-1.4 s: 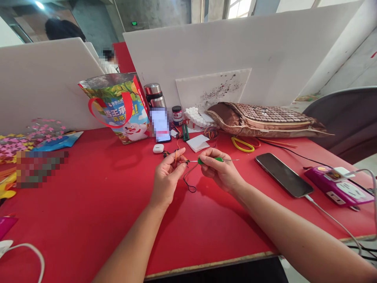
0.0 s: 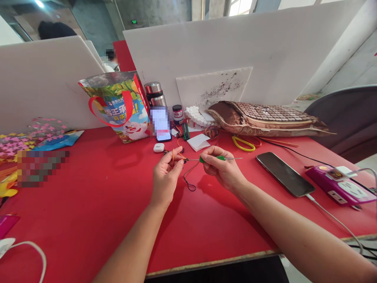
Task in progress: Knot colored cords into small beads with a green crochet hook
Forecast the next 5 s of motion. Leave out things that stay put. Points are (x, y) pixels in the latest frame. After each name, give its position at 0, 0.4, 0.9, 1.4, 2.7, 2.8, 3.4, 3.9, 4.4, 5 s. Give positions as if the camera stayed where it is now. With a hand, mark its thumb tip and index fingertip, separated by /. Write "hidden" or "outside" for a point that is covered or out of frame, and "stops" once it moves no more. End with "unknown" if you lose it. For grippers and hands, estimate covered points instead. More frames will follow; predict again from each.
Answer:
green crochet hook: (213, 159) (213, 158) (214, 158) (213, 159) (215, 160) (215, 160) (213, 160) (217, 161) (209, 168) (216, 162)
colored cords with knotted bead: (185, 161) (185, 161) (185, 161) (185, 161) (188, 164) (189, 164) (189, 166) (194, 172) (193, 169) (191, 168)
left hand: (186, 160)/(182, 148) (186, 159)/(182, 148) (186, 159)/(182, 148) (186, 160)/(182, 148) (191, 162)/(184, 147) (191, 162)/(183, 146) (192, 163)/(183, 147) (198, 171)/(194, 152) (196, 166)/(191, 150) (193, 166)/(189, 150)
right hand: (201, 155)/(205, 160) (201, 154)/(205, 158) (202, 153)/(206, 157) (201, 155)/(205, 159) (203, 156)/(201, 162) (203, 156)/(201, 161) (202, 156)/(198, 160) (205, 157)/(206, 165) (193, 168)/(189, 163) (203, 159)/(195, 165)

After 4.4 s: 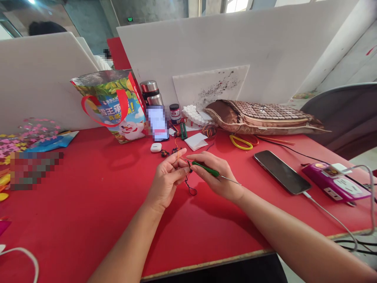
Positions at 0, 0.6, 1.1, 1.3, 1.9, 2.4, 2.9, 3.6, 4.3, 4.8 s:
green crochet hook: (207, 168) (213, 162) (217, 161) (219, 161) (218, 161) (216, 167) (207, 173) (205, 168) (201, 165) (197, 177)
colored cords with knotted bead: (190, 169) (188, 168) (191, 171) (191, 171) (189, 169) (187, 168) (186, 167) (181, 163) stops
left hand: (193, 166)/(188, 150) (190, 166)/(187, 150) (192, 169)/(190, 150) (193, 169)/(189, 149) (190, 168)/(186, 147) (188, 168)/(183, 147) (183, 167)/(180, 148) (182, 162)/(175, 148) (180, 160)/(171, 145) (181, 161)/(176, 147)
right hand: (191, 168)/(186, 163) (200, 158)/(192, 165) (205, 160)/(200, 169) (206, 159)/(203, 171) (205, 159)/(202, 169) (198, 164)/(193, 174) (192, 168)/(190, 177) (191, 159)/(185, 166) (191, 162)/(189, 166) (183, 175)/(178, 168)

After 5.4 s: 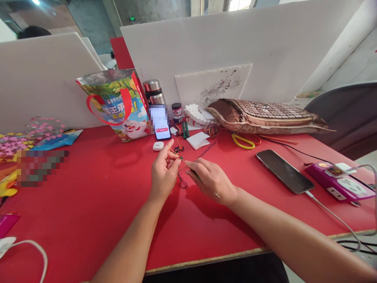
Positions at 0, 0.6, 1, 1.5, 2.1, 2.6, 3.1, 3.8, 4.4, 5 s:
green crochet hook: (197, 175) (199, 174) (205, 169) (211, 164) (212, 155) stops
colored cords with knotted bead: (181, 160) (180, 160) (182, 161) (184, 165) (189, 171) (188, 170) (190, 169) (189, 159) stops
left hand: (180, 158)/(174, 139) (179, 159)/(178, 139) (179, 161)/(181, 139) (181, 165)/(190, 143) (190, 174)/(198, 148) (188, 169)/(191, 144) (190, 167)/(192, 143) (189, 161)/(185, 141) (189, 159)/(185, 143) (190, 160)/(183, 139)
right hand: (188, 172)/(183, 166) (191, 170)/(184, 166) (194, 166)/(190, 170) (197, 164)/(195, 168) (200, 152)/(206, 162) (202, 152)/(207, 160) (203, 150)/(209, 158) (201, 151)/(201, 156) (202, 155)/(204, 160) (202, 151)/(202, 156)

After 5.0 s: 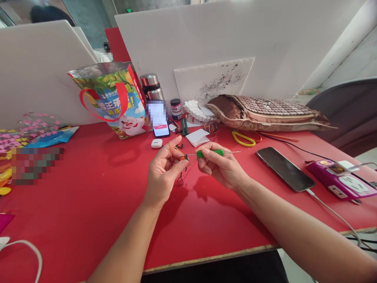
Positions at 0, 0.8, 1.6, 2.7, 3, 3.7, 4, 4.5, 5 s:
green crochet hook: (210, 153) (214, 152) (221, 152) (216, 153) (212, 168) (222, 154) (221, 153) stops
colored cords with knotted bead: (186, 158) (185, 161) (188, 167) (191, 165) (192, 160) (195, 169) (193, 166) stops
left hand: (189, 158)/(181, 136) (189, 161)/(183, 140) (191, 167)/(188, 143) (195, 166)/(184, 135) (195, 160)/(176, 133) (196, 168)/(188, 139) (193, 165)/(186, 136) (193, 164)/(186, 136) (193, 164)/(180, 135)
right hand: (202, 149)/(201, 154) (205, 149)/(206, 156) (209, 151)/(211, 157) (205, 148)/(206, 156) (195, 161)/(194, 162) (209, 153)/(212, 160) (209, 151)/(212, 157) (208, 152)/(211, 157) (208, 148)/(210, 156)

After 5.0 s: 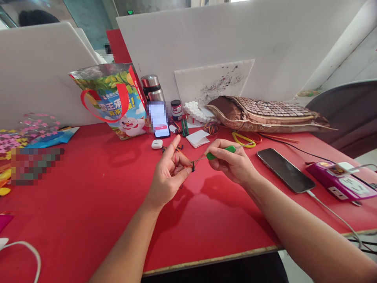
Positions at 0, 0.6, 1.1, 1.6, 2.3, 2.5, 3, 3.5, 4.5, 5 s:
green crochet hook: (221, 153) (216, 156) (221, 154) (222, 154) (220, 156) (217, 160) (207, 181) (206, 180) (207, 185) (215, 170)
colored cords with knotted bead: (193, 167) (194, 168) (194, 171) (194, 171) (192, 169) (191, 168) (186, 164) stops
left hand: (194, 165)/(181, 135) (195, 166)/(180, 137) (196, 169)/(184, 137) (197, 170)/(186, 138) (193, 170)/(183, 139) (190, 169)/(182, 140) (189, 163)/(172, 144) (189, 161)/(167, 140) (186, 157)/(171, 130) (188, 161)/(178, 132)
right hand: (209, 149)/(210, 157) (206, 150)/(206, 159) (208, 149)/(209, 159) (208, 151)/(211, 160) (206, 152)/(210, 163) (204, 154)/(209, 167) (193, 172)/(188, 172) (191, 171)/(186, 169) (191, 175)/(188, 176) (198, 164)/(201, 173)

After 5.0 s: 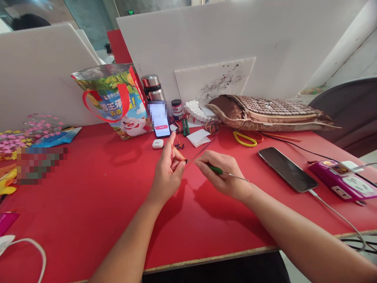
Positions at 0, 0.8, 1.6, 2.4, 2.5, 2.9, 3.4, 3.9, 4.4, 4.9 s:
green crochet hook: (215, 169) (219, 152) (214, 152) (211, 155) (209, 155) (208, 161) (210, 158) (207, 164) (206, 165) (208, 160)
colored cords with knotted bead: (186, 162) (194, 170) (189, 159) (190, 159) (188, 158) (192, 161) (191, 160) stops
left hand: (189, 160)/(178, 132) (196, 167)/(192, 137) (191, 158)/(179, 136) (193, 157)/(177, 137) (192, 157)/(176, 137) (195, 158)/(179, 136) (195, 159)/(179, 136) (196, 158)/(178, 136) (193, 160)/(179, 135) (193, 155)/(177, 136)
right hand: (198, 163)/(201, 172) (205, 150)/(210, 158) (207, 143)/(205, 153) (204, 146)/(202, 156) (202, 147)/(199, 155) (198, 157)/(197, 161) (198, 151)/(196, 154) (191, 160)/(192, 159) (195, 161)/(192, 159) (196, 156)/(194, 155)

